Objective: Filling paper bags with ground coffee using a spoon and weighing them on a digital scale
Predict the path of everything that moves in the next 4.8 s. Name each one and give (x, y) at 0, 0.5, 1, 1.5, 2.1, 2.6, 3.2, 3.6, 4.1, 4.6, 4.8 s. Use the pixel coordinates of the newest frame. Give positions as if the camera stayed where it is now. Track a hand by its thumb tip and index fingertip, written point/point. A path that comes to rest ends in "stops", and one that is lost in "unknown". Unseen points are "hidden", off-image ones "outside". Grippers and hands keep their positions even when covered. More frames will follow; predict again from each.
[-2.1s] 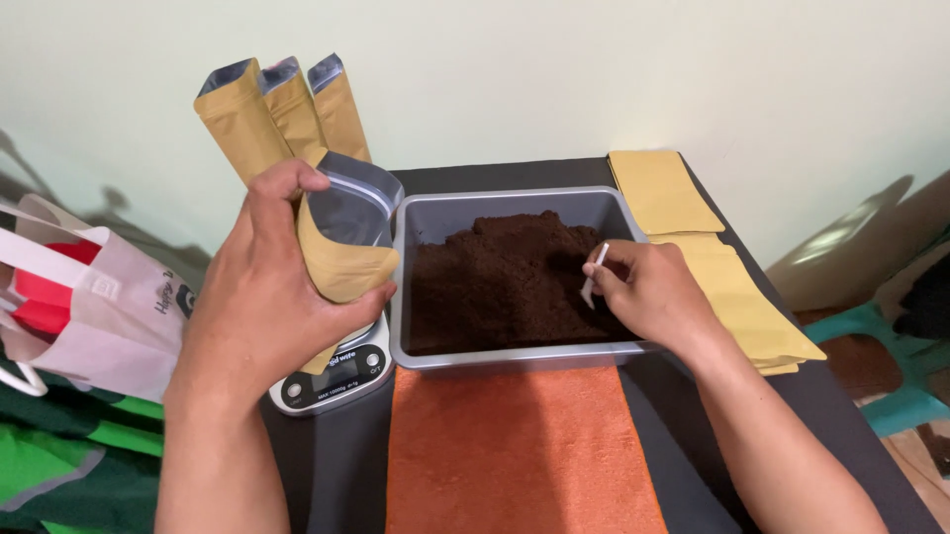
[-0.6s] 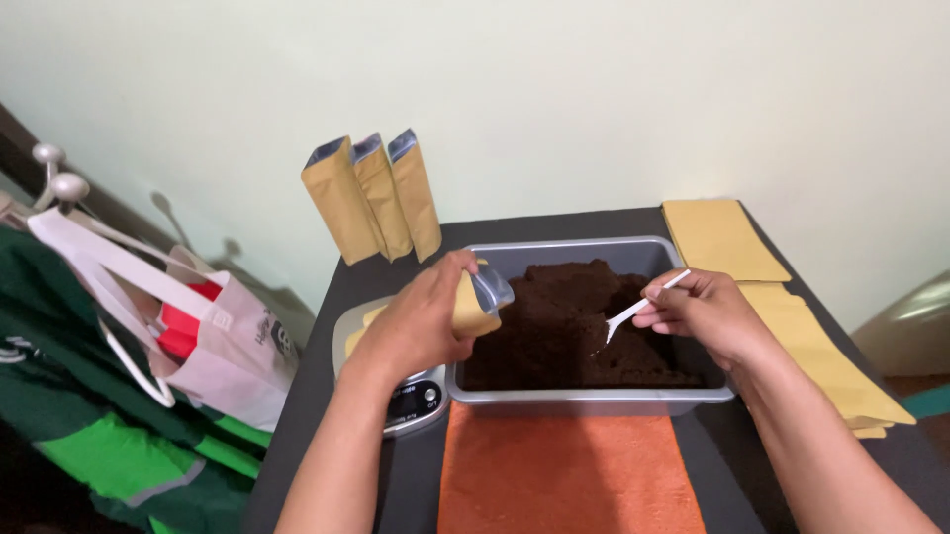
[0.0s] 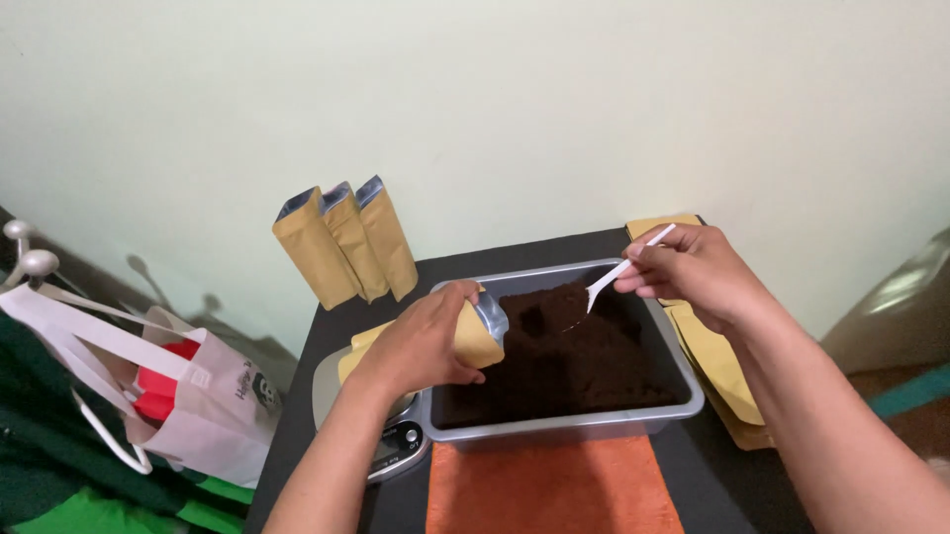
kraft paper pouch with foil lining: (453, 338) (454, 334) (457, 333) (460, 330) (418, 331) (363, 332) (327, 345) (353, 347) (409, 345) (409, 336) (419, 346)
white plastic spoon: (609, 277) (559, 277) (533, 287) (507, 304) (611, 308) (604, 337) (601, 334) (596, 340) (586, 314) (574, 356) (568, 337)
left hand: (478, 388)/(474, 302) (492, 390)/(476, 300) (491, 387)/(479, 299) (496, 378)/(478, 293) (460, 357)/(405, 299) (401, 315)/(302, 278) (369, 324)/(261, 291) (402, 339)/(311, 294) (431, 374)/(407, 312) (468, 380)/(401, 379) (473, 373)/(412, 377)
right hand: (630, 251)/(629, 253) (579, 248)/(576, 253) (549, 265)/(545, 268) (517, 301)/(508, 293) (633, 294)/(621, 287) (609, 330)/(603, 329) (612, 314)/(608, 325) (607, 318)/(602, 331) (610, 303)/(603, 312) (582, 350)/(567, 349) (585, 340)/(570, 337)

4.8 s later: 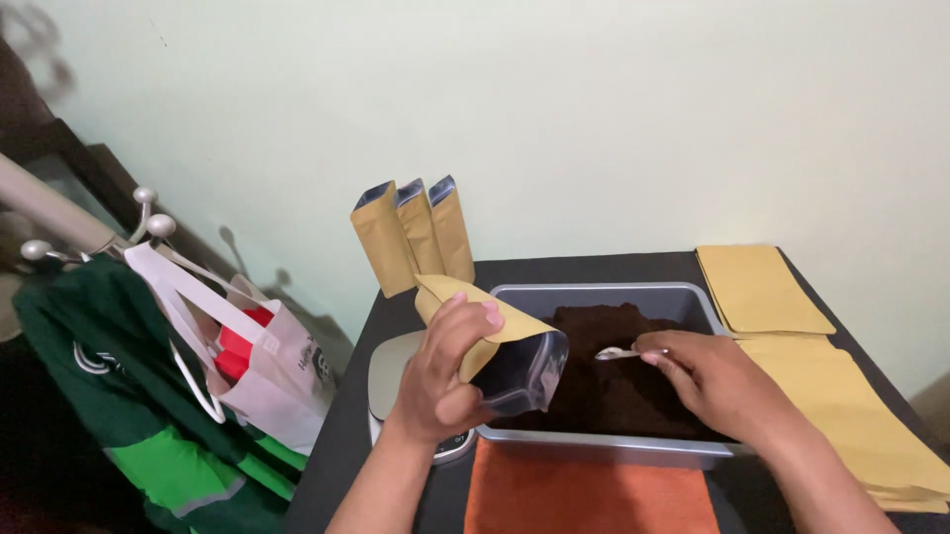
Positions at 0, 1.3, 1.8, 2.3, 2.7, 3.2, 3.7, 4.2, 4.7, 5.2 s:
kraft paper pouch with foil lining: (487, 341) (452, 326) (456, 325) (460, 326) (462, 328) (465, 326) (471, 326) (457, 324) (474, 320) (500, 347)
white plastic spoon: (629, 353) (572, 300) (591, 313) (600, 332) (612, 327) (613, 325) (569, 298) (583, 327) (628, 338) (642, 345)
left hand: (534, 375)/(480, 370) (494, 338)/(443, 273) (491, 341)/(446, 297) (495, 344)/(444, 302) (495, 346)/(448, 305) (498, 345)/(455, 301) (500, 345)/(457, 305) (489, 342)/(449, 300) (514, 355)/(462, 254) (530, 382)/(504, 279)
right hand: (648, 358)/(631, 353) (580, 302)/(574, 302) (606, 312)/(599, 310) (611, 329)/(608, 334) (625, 327)/(614, 327) (628, 323)/(621, 323) (577, 299)/(563, 298) (599, 323)/(590, 324) (636, 320)/(636, 332) (657, 322)/(658, 333)

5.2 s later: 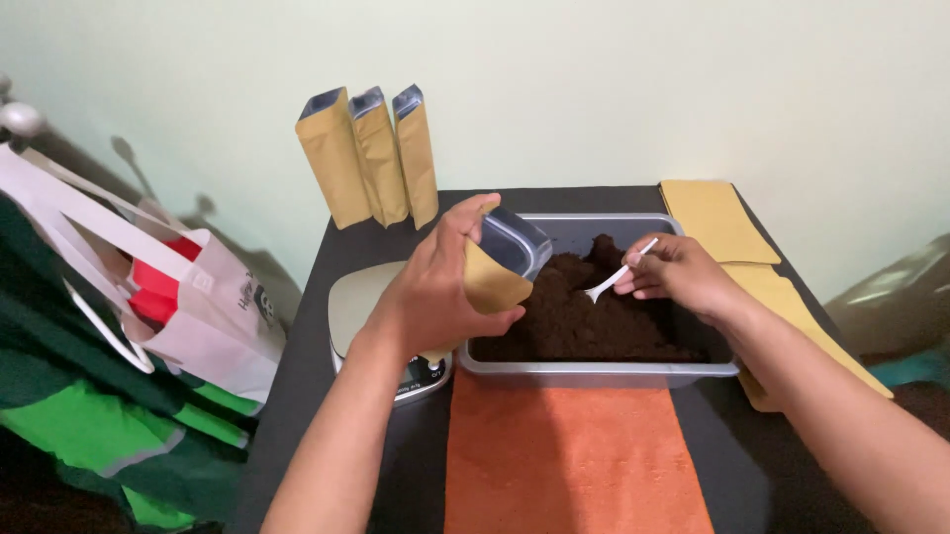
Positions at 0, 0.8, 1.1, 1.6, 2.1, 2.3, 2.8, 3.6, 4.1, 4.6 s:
kraft paper pouch with foil lining: (485, 279) (501, 263) (509, 265) (509, 262) (502, 256) (504, 256) (519, 264) (526, 267) (524, 270) (525, 262)
white plastic spoon: (613, 277) (668, 223) (645, 205) (589, 214) (594, 213) (656, 223) (631, 302) (659, 223) (583, 222) (642, 225)
left hand: (517, 315)/(492, 202) (519, 307)/(526, 226) (525, 316)/(536, 230) (525, 310)/(532, 226) (521, 300)/(512, 220) (522, 303)/(513, 224) (531, 309)/(546, 228) (526, 319)/(559, 241) (526, 317)/(560, 242) (530, 309)/(548, 232)
right hand: (629, 254)/(629, 265) (697, 192)/(690, 198) (678, 171)/(671, 176) (611, 187)/(606, 192) (636, 198)/(622, 195) (703, 199)/(692, 202) (645, 289)/(636, 290) (694, 192)/(688, 199) (596, 206)/(589, 210) (695, 207)/(682, 207)

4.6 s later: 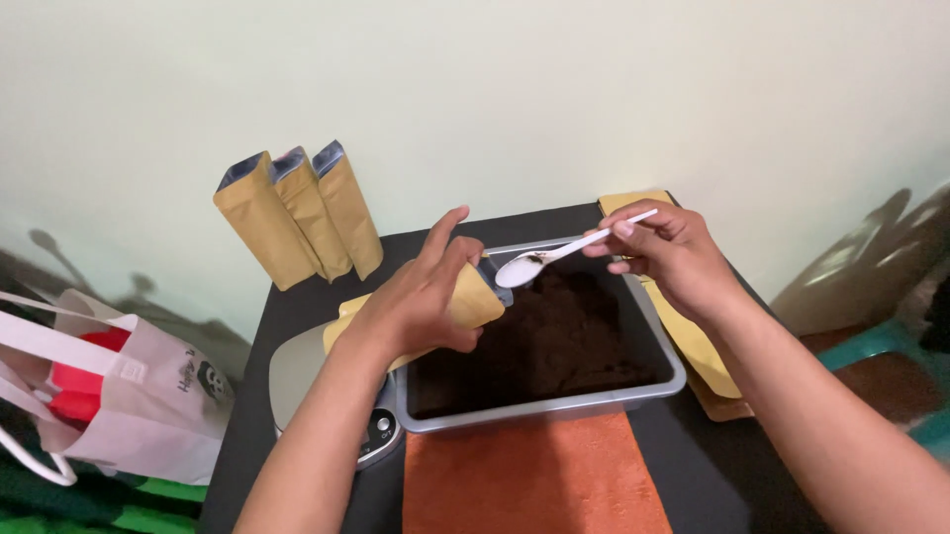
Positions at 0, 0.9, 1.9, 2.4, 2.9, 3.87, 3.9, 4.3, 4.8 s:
kraft paper pouch with foil lining: (457, 303) (458, 309) (460, 307) (413, 318) (384, 457) (519, 475) (518, 476) (517, 485) (520, 494)
white plastic spoon: (567, 249) (572, 311) (507, 269) (593, 270) (611, 325) stops
left hand: (470, 349)/(475, 270) (474, 351)/(476, 273) (473, 350)/(485, 276) (437, 341)/(407, 290) (431, 450)/(341, 458) (584, 497)/(486, 471) (583, 499)/(478, 472) (587, 511)/(472, 476) (589, 517)/(475, 477)
right hand: (615, 225)/(605, 226) (588, 287)/(582, 290) (514, 266)/(503, 260) (627, 245)/(621, 246) (630, 326)/(633, 282) (583, 474)/(533, 392) (582, 474)/(528, 399) (578, 468)/(521, 419) (580, 474)/(520, 417)

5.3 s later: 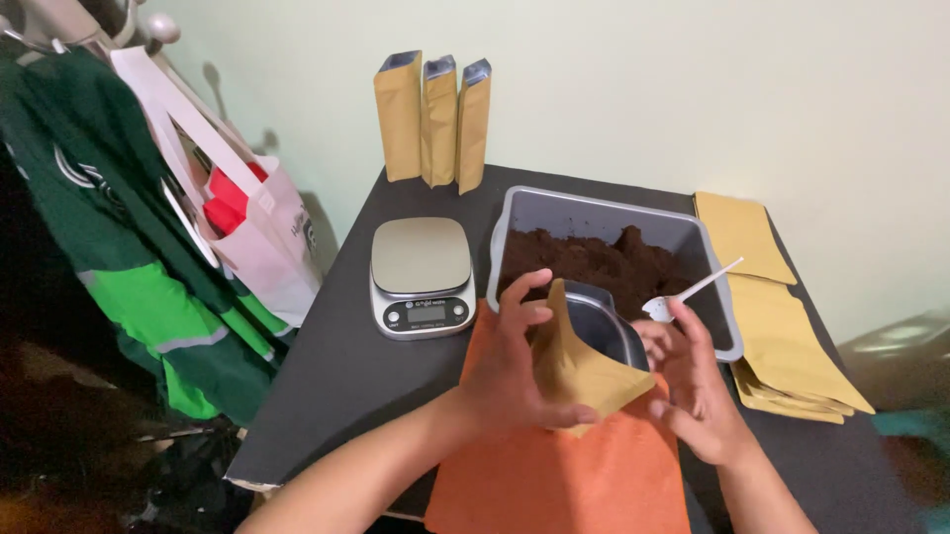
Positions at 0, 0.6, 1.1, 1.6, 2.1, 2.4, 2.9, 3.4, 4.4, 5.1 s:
kraft paper pouch with foil lining: (586, 368) (590, 351) (599, 356) (596, 373) (602, 373) (603, 370) (597, 364) (598, 364) (615, 357) (622, 349)
left hand: (590, 414)/(550, 315) (539, 358)/(534, 354) (531, 386)/(518, 386) (535, 410)/(531, 396) (547, 427)/(536, 393) (553, 423)/(542, 386) (552, 434)/(549, 370) (560, 436)/(554, 377) (543, 406)/(527, 399) (546, 412)/(562, 391)
right hand: (652, 394)/(669, 300) (616, 399)/(610, 395) (611, 401)/(607, 397) (618, 410)/(613, 411) (594, 439)/(602, 418) (580, 434)/(593, 402) (592, 432)/(604, 407) (593, 424)/(587, 379) (605, 415)/(599, 400) (602, 417)/(601, 413)

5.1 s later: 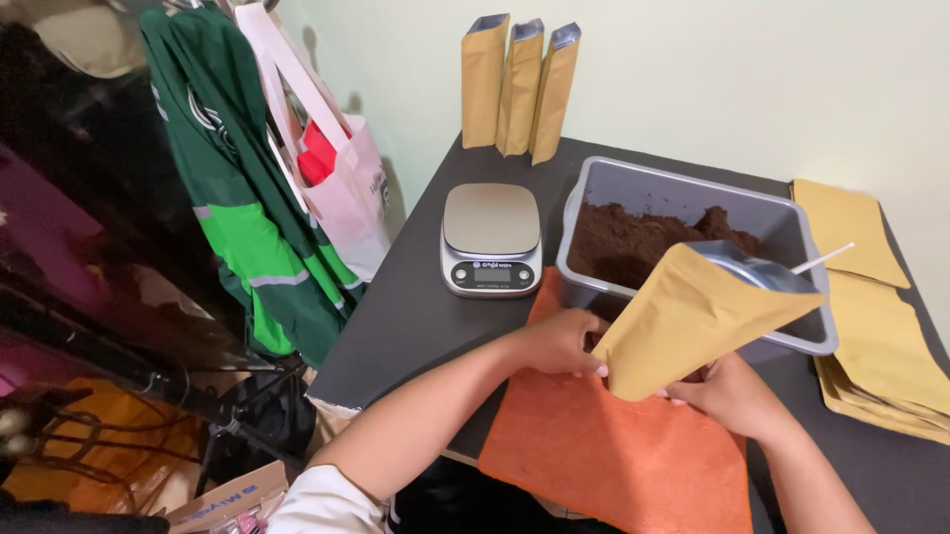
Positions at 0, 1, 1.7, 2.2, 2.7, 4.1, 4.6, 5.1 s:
kraft paper pouch with foil lining: (689, 322) (664, 339) (636, 353) (710, 352) (665, 322) (659, 302) (667, 287) (646, 275)
left hand: (603, 373)/(621, 356) (604, 370)/(616, 352) (606, 380)/(615, 379) (612, 361)/(638, 338) (620, 363)/(622, 332) (595, 344)/(577, 337) (598, 336)/(561, 323) (586, 330)/(563, 325)
right hand: (658, 390)/(657, 386) (652, 393)/(647, 354) (653, 393)/(636, 365) (664, 387)/(654, 363) (671, 376)/(661, 345) (657, 362)/(651, 357) (658, 355)/(661, 352) (650, 341)/(653, 317)

